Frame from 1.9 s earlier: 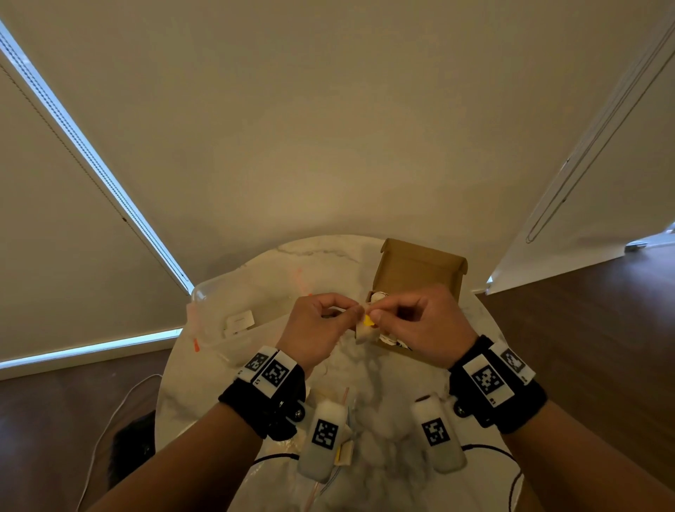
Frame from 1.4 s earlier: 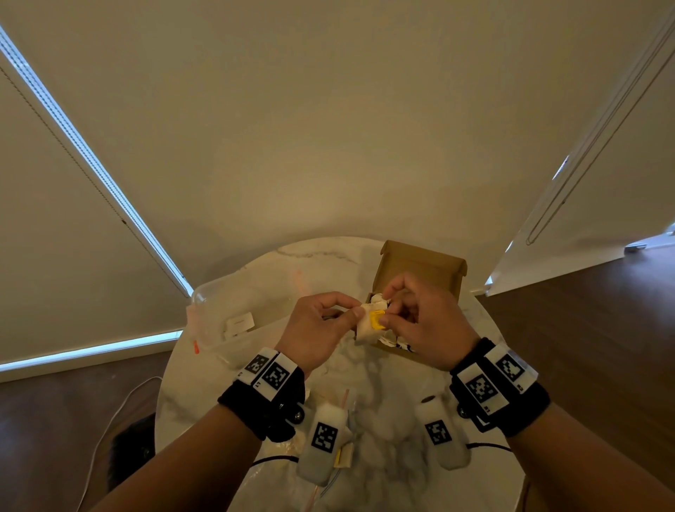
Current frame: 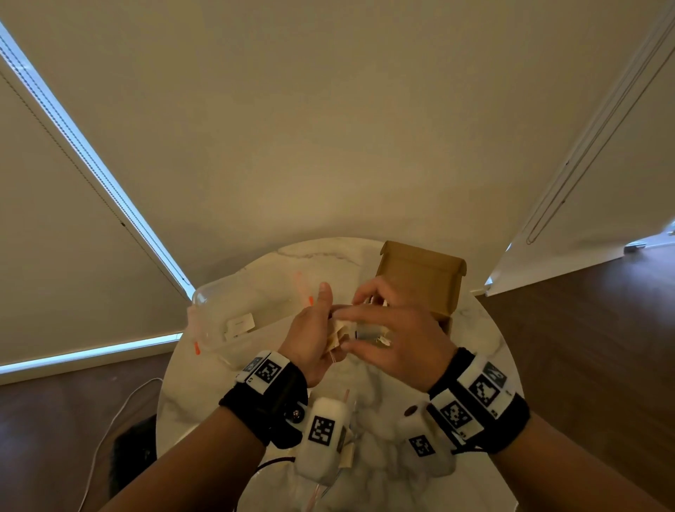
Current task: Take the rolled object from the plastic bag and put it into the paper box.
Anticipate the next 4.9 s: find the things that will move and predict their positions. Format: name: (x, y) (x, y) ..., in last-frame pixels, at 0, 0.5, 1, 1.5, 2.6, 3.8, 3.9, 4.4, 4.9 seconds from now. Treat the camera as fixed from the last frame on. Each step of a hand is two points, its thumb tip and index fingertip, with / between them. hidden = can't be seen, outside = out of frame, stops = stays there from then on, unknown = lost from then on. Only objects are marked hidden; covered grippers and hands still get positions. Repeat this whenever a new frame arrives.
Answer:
tea bag with yellow tag: (341, 334) (337, 341) (397, 296) (378, 312) (437, 330) (442, 317) stops
white tea bag with string: hidden hidden (364, 313) (359, 334) (337, 330) (404, 265) (411, 263) (367, 309) (413, 282)
left hand: (325, 280)/(365, 313) (349, 306)/(365, 318) (347, 310)/(358, 307) (362, 314)/(374, 310) (334, 341)/(336, 312) (345, 322)/(349, 311) (340, 317)/(344, 312) (362, 303)/(360, 280) (327, 316)/(334, 317)
right hand: (341, 345)/(334, 318) (340, 333)/(340, 333) (411, 286)/(412, 283) (389, 307)/(383, 299) (439, 332)/(436, 328) (412, 258)/(412, 252) (419, 256)/(418, 252) (374, 297)/(366, 295) (421, 275)/(419, 272)

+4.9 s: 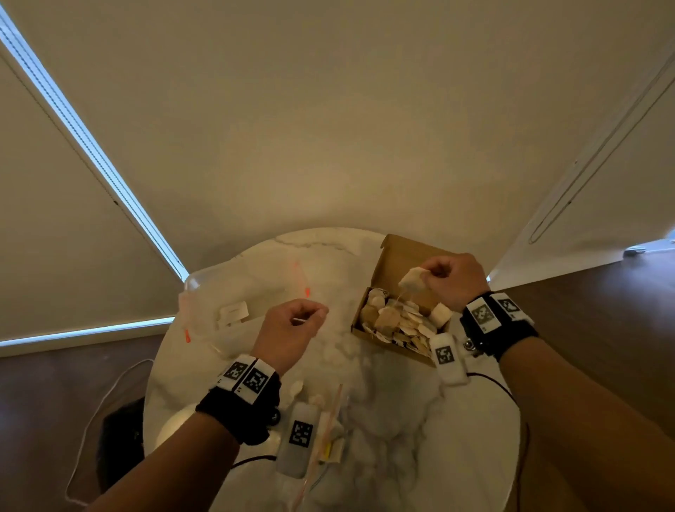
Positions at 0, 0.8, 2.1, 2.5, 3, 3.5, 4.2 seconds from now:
clear zip plastic bag: (314, 431) (314, 431) (301, 434) (301, 430) (314, 433) stops
white tea bag with string: (413, 280) (409, 305) stops
brownish tea bag with yellow tag: hidden hidden hidden (345, 410) (358, 365) (349, 358) (343, 372)
tea bag with green tag: hidden hidden hidden (358, 409) (371, 366) (365, 356) (383, 334)
left hand: (322, 311)/(329, 312) (249, 398)/(256, 395) (289, 446)/(294, 418) (293, 433)/(295, 408) (349, 360)/(363, 360) (347, 352)/(353, 348) (340, 358)/(346, 347)
right hand: (423, 272)/(420, 270) (408, 378)/(404, 376) (323, 438)/(317, 421) (339, 421)/(330, 403) (350, 376)/(337, 358) (350, 363)/(349, 348) (380, 330)/(373, 339)

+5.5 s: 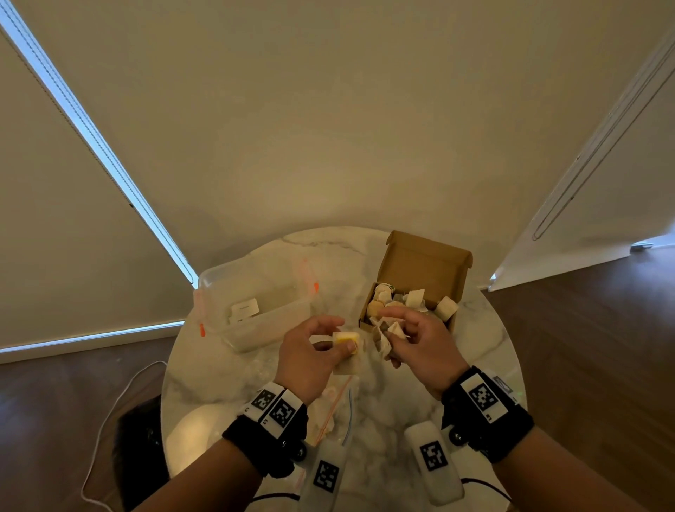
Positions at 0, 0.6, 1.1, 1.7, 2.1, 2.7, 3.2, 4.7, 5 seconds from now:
brownish tea bag with yellow tag: (346, 341) (372, 345) (376, 312) (384, 306) (396, 308) stops
tea bag with green tag: (390, 336) (385, 355) (417, 354) hidden hidden (380, 338) (366, 326) (358, 235) (358, 236)
left hand: (353, 343)/(345, 322) (357, 327)/(364, 329) (360, 300)/(364, 299) (382, 295)/(382, 295) (397, 290)/(395, 282) (377, 344)/(377, 332) (362, 321)/(363, 319) (351, 246)/(349, 221) (352, 247)/(349, 220)
right hand: (383, 333)/(377, 317) (371, 335)/(382, 335) (415, 335)/(400, 328) (415, 351)/(411, 360) (437, 370)/(432, 378) (371, 349)/(382, 321) (370, 319)/(372, 323) (373, 323)/(353, 303) (369, 318)/(366, 314)

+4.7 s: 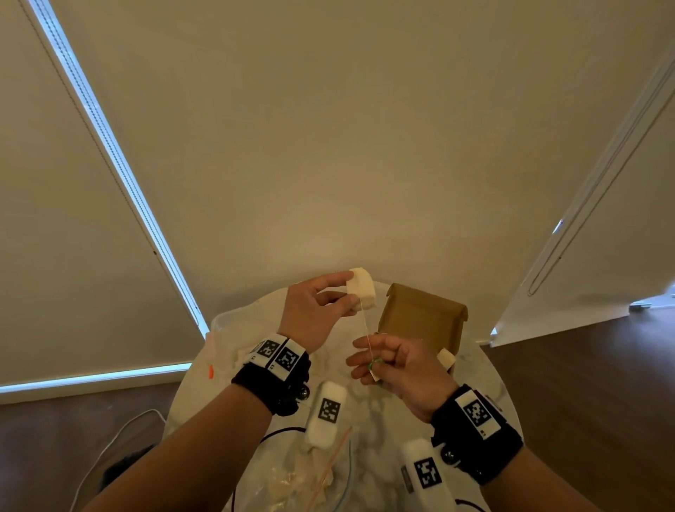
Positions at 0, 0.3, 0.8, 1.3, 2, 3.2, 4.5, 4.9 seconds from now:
tea bag with green tag: (361, 288) (361, 289) (371, 340) (374, 339) (372, 334) (374, 329) (435, 382) hidden
left hand: (354, 297)/(353, 276) (355, 298)/(354, 275) (364, 349)/(367, 326) (367, 346)/(369, 323) (365, 343)/(368, 318) (373, 337)/(370, 312) (298, 449)/(303, 444) outside/(310, 494)
right hand: (373, 368)/(356, 348) (369, 363)/(367, 359) (376, 311)/(369, 307) (381, 310)/(377, 310) (385, 328)/(394, 319) (374, 330)/(382, 330) (433, 386)/(432, 383) (379, 463)/(378, 462)

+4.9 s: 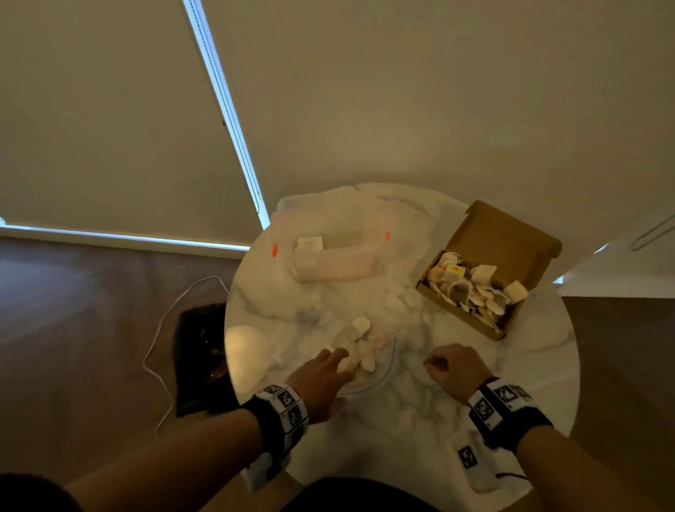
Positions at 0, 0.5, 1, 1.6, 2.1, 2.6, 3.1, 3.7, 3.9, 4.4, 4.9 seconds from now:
clear zip plastic bag: (359, 359) (358, 343) (354, 348) (385, 349) stops
tea bag bundle with yellow tags: hidden hidden (392, 340) (449, 322) (438, 301) (434, 283) (434, 277) (413, 253) (436, 273) (447, 280) (464, 265)
left hand: (347, 400)/(356, 374) (333, 362)/(346, 344) (338, 362)/(344, 336) (430, 330)/(430, 313) (420, 308)/(425, 291) (419, 288)/(422, 273) (415, 284)/(418, 268) (399, 266)/(400, 255) (415, 286)/(423, 273) (425, 293)/(428, 278) (420, 283)/(428, 281)
right hand: (426, 367)/(425, 366) (351, 363)/(347, 338) (383, 349)/(381, 342) (429, 318)/(440, 303) (442, 293)/(434, 285) (449, 279)/(440, 278) (440, 289)/(443, 283) (455, 298)/(453, 290) (473, 276)/(471, 271) (445, 276)/(444, 270) (461, 260)/(461, 258)

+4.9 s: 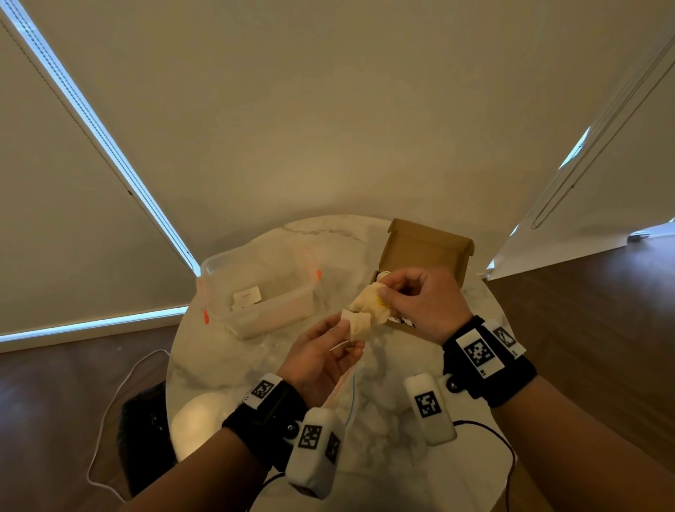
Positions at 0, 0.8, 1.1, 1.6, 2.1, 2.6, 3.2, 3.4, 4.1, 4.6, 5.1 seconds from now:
tea bag bundle with yellow tags: (371, 303) (426, 272) (423, 290) (429, 296) (438, 306) stops
small rolled tea bag: (355, 323) (340, 320) (340, 318) (341, 296) (337, 271) (303, 298) (337, 314) (331, 306) (322, 301) (325, 293) (317, 272)
rounded white tea bag: hidden hidden hidden hidden hidden (371, 330) (373, 317) (364, 323) (352, 318) (361, 299) (355, 278)
left hand: (347, 321)/(357, 314) (348, 321)/(361, 320) (345, 321)/(359, 321) (345, 297)/(360, 305) (342, 273)/(354, 287) (308, 298)/(315, 291) (368, 315)/(367, 316) (360, 307)/(360, 309) (349, 306)/(352, 306) (351, 291)/(352, 292) (341, 266)/(342, 268)
right hand: (379, 289)/(379, 287) (429, 263)/(430, 262) (422, 285)/(422, 282) (393, 285)/(386, 279) (339, 351)/(332, 361) (390, 338)/(367, 329) (370, 318)/(368, 321) (380, 314)/(362, 293) (364, 319)/(360, 319) (359, 327)/(357, 337) (367, 354)/(348, 346)

